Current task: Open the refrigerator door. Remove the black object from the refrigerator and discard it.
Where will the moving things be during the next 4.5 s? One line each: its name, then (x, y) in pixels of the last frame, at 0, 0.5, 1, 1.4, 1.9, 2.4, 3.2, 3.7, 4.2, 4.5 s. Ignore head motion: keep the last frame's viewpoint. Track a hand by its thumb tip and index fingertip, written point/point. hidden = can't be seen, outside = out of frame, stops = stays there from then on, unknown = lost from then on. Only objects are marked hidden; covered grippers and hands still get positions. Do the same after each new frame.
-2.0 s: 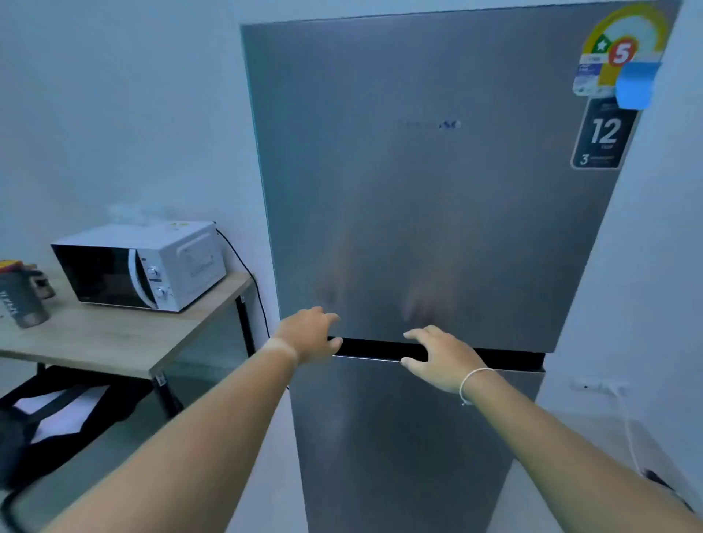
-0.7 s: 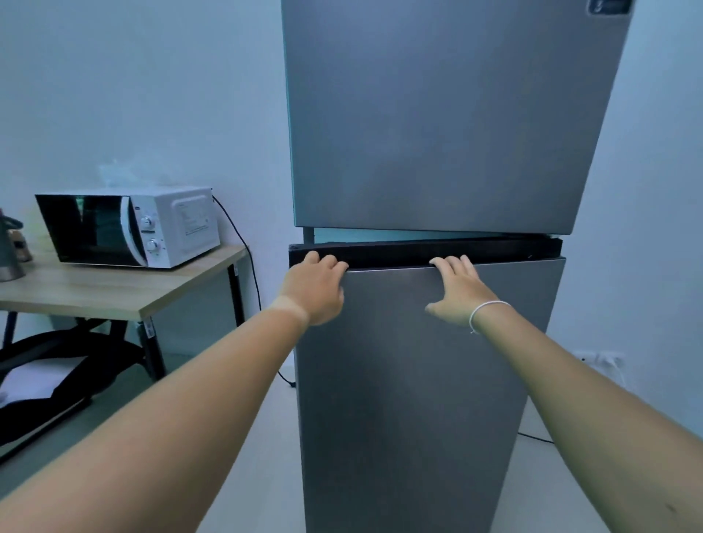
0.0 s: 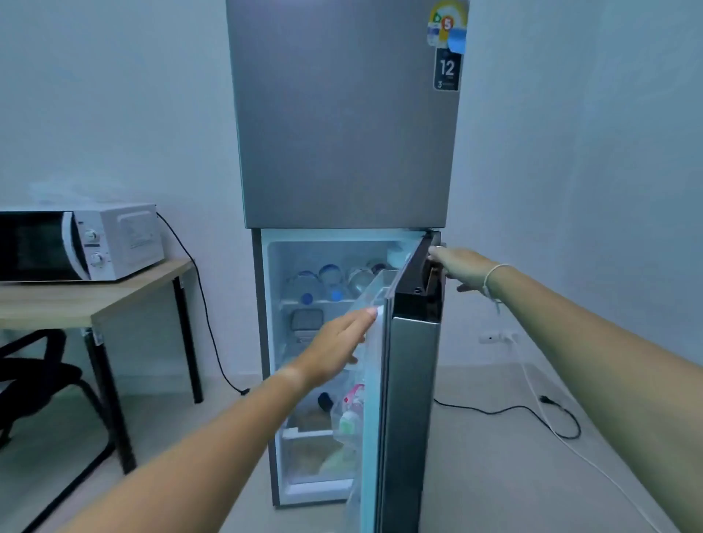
lower refrigerator door: (401, 396) (496, 413) (509, 438) (515, 419) (423, 435) stops
left hand: (375, 308)/(390, 306) (517, 386)/(525, 348) (595, 392)/(603, 345) (496, 394)/(498, 345) (348, 425)/(346, 388) (320, 433)/(313, 408) (307, 396)/(302, 384) (314, 397)/(313, 396) (319, 400)/(323, 400) (318, 394)/(322, 399)
right hand: (427, 251)/(430, 263) (565, 302)/(558, 266) (646, 299)/(637, 266) (600, 284)/(598, 247) (402, 384)/(399, 358) (358, 422)/(361, 406) (337, 395)/(343, 387) (337, 406)/(341, 403) (334, 402)/(334, 402) (332, 398)/(325, 400)

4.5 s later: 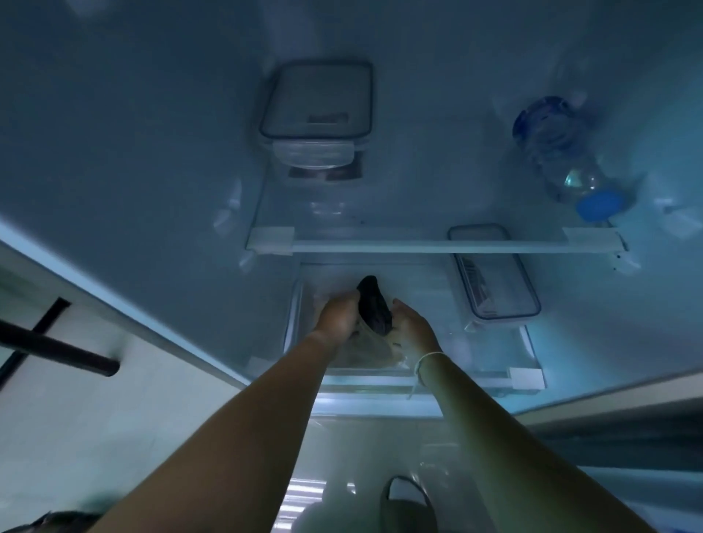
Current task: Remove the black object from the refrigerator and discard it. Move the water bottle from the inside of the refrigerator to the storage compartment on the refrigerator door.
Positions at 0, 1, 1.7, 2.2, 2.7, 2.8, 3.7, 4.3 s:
black lumpy object: (373, 306) (351, 351) outside outside hidden hidden hidden hidden
left hand: (359, 295)/(369, 300) (335, 365)/(350, 349) outside outside outside outside outside/(222, 488) unknown
right hand: (391, 307)/(376, 308) (365, 388)/(360, 355) outside outside outside outside outside/(484, 467) outside

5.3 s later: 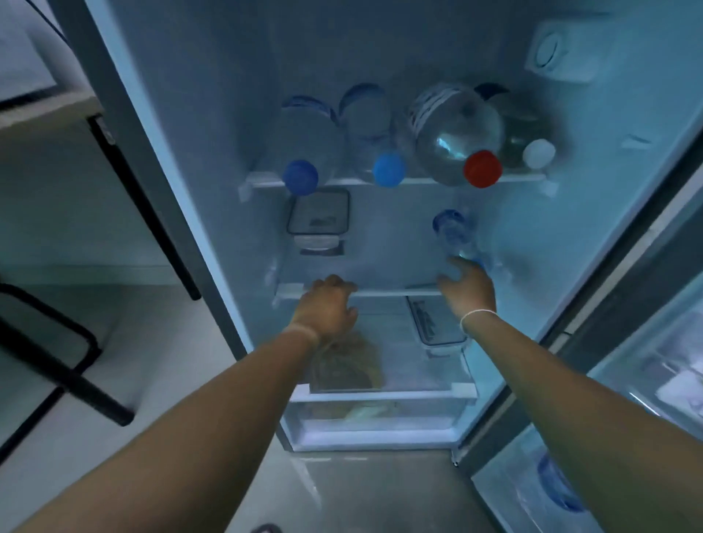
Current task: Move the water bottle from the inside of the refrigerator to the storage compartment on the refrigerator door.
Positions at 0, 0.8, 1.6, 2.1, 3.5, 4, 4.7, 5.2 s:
small water bottle with light blue cap: (457, 236) (451, 235) (461, 279) (495, 385) outside outside outside outside
left hand: (353, 306)/(353, 282) (341, 305)/(342, 273) (353, 303)/(353, 269) (472, 302)/(487, 242) outside outside outside outside
right hand: (441, 275)/(447, 257) (448, 262)/(461, 232) (434, 284)/(458, 290) (467, 418)/(487, 434) outside outside outside unknown

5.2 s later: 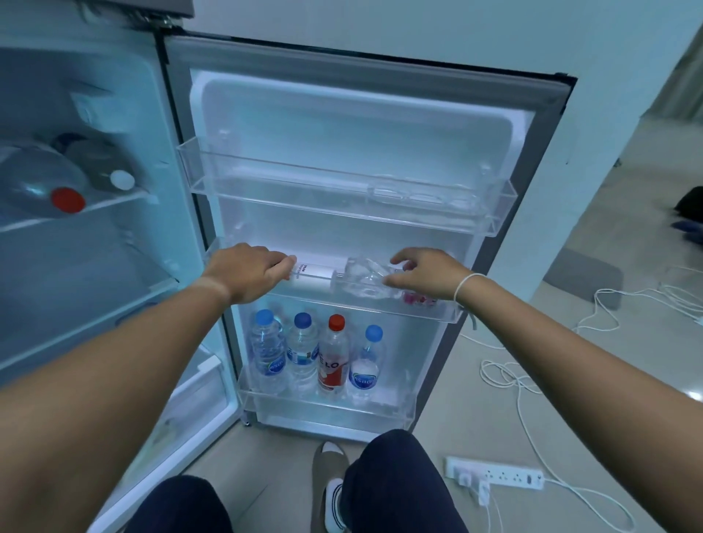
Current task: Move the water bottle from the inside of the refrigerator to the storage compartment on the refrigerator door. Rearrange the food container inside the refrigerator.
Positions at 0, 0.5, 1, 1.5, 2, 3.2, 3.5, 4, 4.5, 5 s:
clear bottle with pink label: (390, 281) (398, 272) (414, 294) (407, 382) (396, 381) (388, 385) (388, 385) (388, 385) (388, 385) hidden
left hand: (293, 256)/(284, 275) (291, 257)/(283, 274) (292, 256)/(286, 275) (291, 257)/(285, 276) (288, 257)/(283, 277) (287, 257)/(285, 245) (237, 267)/(238, 249) (126, 311)/(130, 288) (81, 364)/(81, 345) (115, 358)/(105, 353)
right hand: (381, 280)/(389, 263) (390, 258)/(407, 277) (432, 281)/(428, 303) (400, 389)/(406, 367) (392, 382)/(396, 371) (384, 351)/(385, 324) (352, 345)/(351, 313) (263, 353)/(265, 320) (185, 377)/(192, 346) (160, 353)/(176, 332)

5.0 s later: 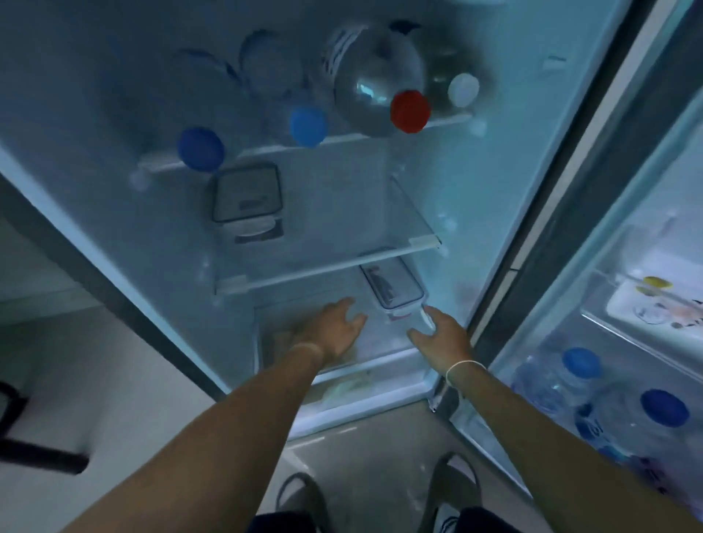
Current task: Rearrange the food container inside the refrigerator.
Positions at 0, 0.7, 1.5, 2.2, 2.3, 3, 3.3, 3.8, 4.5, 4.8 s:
clear rectangular food container with red label: (392, 284) (392, 284) (387, 308) (393, 323) (391, 314) (343, 241) (340, 228) (326, 206) (321, 192) (320, 191)
left hand: (364, 314)/(353, 299) (372, 291)/(355, 287) (371, 319)/(363, 317) (373, 355)/(381, 350) (368, 349)/(374, 346) (318, 258)/(320, 271) (317, 240)/(315, 254) (268, 230)/(263, 200) (268, 237)/(264, 199) (268, 239)/(265, 200)
right hand: (407, 329)/(424, 305) (402, 298)/(416, 290) (397, 320)/(413, 322) (412, 361)/(414, 359) (409, 352)/(412, 352) (355, 259)/(387, 241) (334, 269)/(359, 226) (326, 242)/(345, 204) (332, 228)/(338, 185) (334, 231)/(337, 185)

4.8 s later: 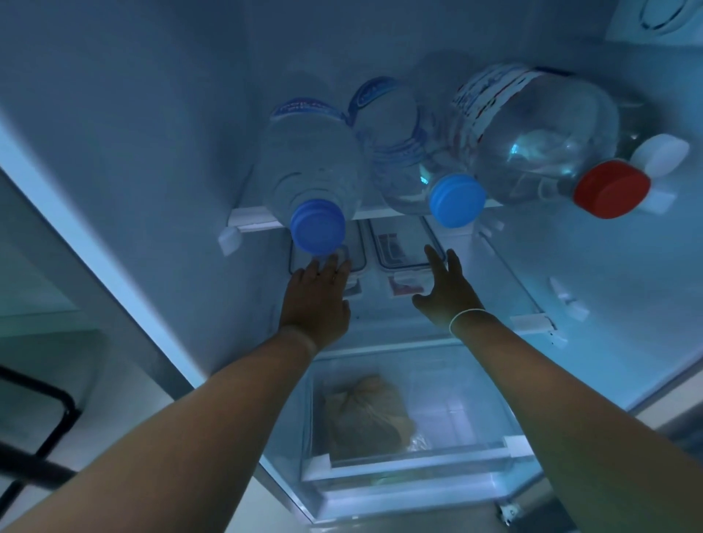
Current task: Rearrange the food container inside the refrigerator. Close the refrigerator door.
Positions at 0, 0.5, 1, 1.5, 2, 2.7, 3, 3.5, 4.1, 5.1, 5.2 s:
lower refrigerator door: (683, 478) (683, 478) (683, 478) (683, 478) (683, 478) outside outside outside (546, 464) (447, 321) (447, 318)
left hand: (345, 300)/(346, 254) (340, 295)/(343, 250) (355, 382)/(347, 311) unknown
right hand: (418, 297)/(427, 244) (421, 292)/(440, 234) (468, 379)/(488, 299) unknown

